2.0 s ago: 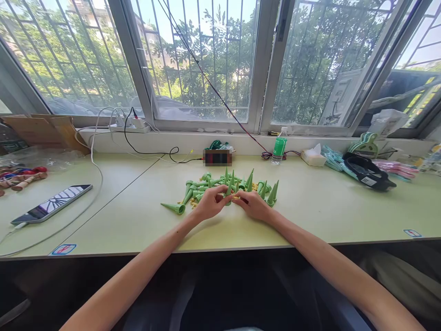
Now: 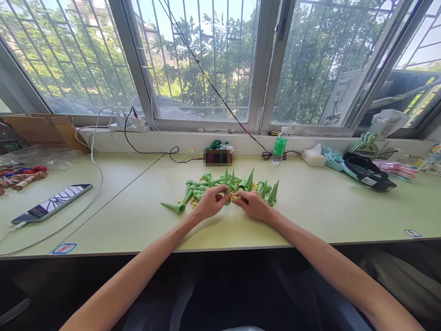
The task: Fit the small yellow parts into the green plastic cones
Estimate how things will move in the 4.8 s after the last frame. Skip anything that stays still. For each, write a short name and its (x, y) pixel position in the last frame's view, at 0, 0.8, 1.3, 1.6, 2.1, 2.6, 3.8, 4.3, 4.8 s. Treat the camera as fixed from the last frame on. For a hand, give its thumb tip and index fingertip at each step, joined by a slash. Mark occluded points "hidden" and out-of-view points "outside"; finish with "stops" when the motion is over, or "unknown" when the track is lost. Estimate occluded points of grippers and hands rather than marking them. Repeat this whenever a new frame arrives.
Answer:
green plastic cone: (229, 194) (229, 195) (229, 195) (229, 195) (229, 195) (229, 194) (233, 204) (240, 201) (250, 195)
left hand: (234, 195)/(229, 198) (234, 196)/(229, 199) (234, 196)/(229, 199) (233, 196)/(230, 199) (233, 196)/(229, 199) (231, 195)/(227, 198) (238, 210)/(229, 210) (236, 205)/(234, 209) (234, 204)/(237, 193)
right hand: (233, 201)/(234, 201) (234, 200)/(241, 207) (234, 200)/(241, 207) (235, 200)/(243, 207) (234, 200)/(243, 207) (234, 200)/(243, 207) (233, 201)/(235, 200) (239, 197)/(246, 201) (249, 186)/(256, 193)

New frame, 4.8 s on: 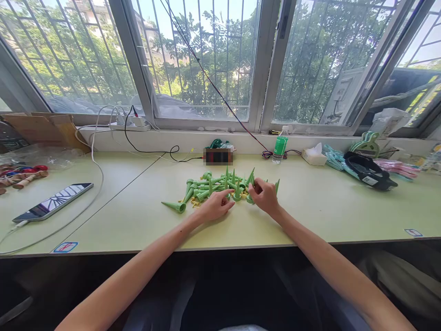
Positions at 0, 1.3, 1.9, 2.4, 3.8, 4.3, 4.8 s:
green plastic cone: (251, 194) (244, 174) (243, 175) (242, 175) (234, 173) (233, 177) (233, 177)
left hand: (235, 203)/(237, 192) (235, 205)/(238, 200) (232, 200)/(234, 202) (227, 191)/(225, 194) (225, 199)/(220, 201) (227, 199)/(221, 201) (231, 198)/(225, 201)
right hand: (250, 185)/(257, 192) (240, 175)/(246, 182) (239, 179)/(246, 182) (238, 179)/(243, 183) (231, 178)/(233, 180) (238, 192)/(241, 199) (233, 201)/(233, 202)

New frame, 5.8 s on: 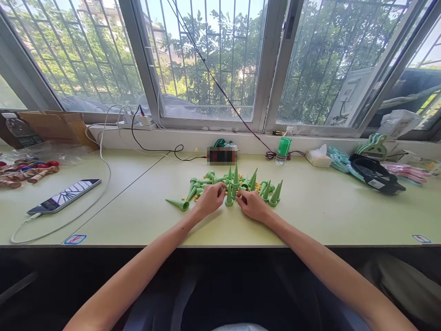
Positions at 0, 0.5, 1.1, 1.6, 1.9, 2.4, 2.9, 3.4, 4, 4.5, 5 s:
small yellow plastic part: hidden hidden hidden (228, 186) (230, 188) (234, 193) stops
left hand: (225, 189)/(228, 191) (224, 195)/(227, 198) (226, 193)/(224, 198) (229, 187)/(226, 188) (231, 190)/(228, 190) (236, 199)/(236, 199) (233, 195)/(235, 195) (233, 195)/(233, 199) (234, 193)/(234, 195) (234, 194)/(233, 198) (233, 192)/(231, 199)

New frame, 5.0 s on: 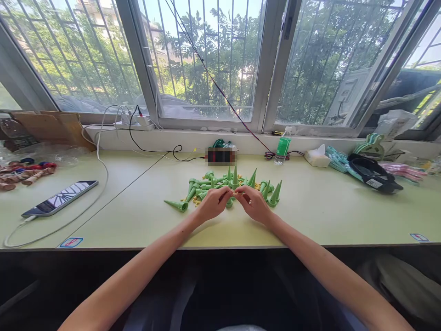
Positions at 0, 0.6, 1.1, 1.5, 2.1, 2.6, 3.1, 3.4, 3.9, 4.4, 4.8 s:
left hand: (232, 193)/(230, 199) (232, 192)/(226, 202) (230, 187)/(225, 191) (233, 193)/(228, 197) (231, 190)/(230, 194) (231, 192)/(231, 194) (232, 197)/(228, 197) (232, 197)/(229, 198) (230, 197)/(230, 200) (231, 191)/(225, 197) (233, 190)/(225, 196)

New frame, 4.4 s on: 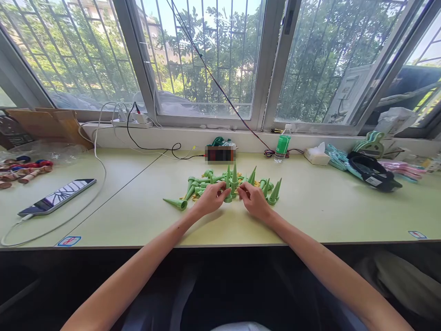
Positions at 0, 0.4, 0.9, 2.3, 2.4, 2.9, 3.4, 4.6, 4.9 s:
left hand: (230, 189)/(224, 195) (232, 189)/(225, 195) (233, 189)/(225, 194) (235, 194)/(226, 198) (235, 194)/(226, 198) (234, 193)/(227, 198) (234, 192)/(228, 197) (229, 193)/(235, 189) (230, 194)/(236, 188)

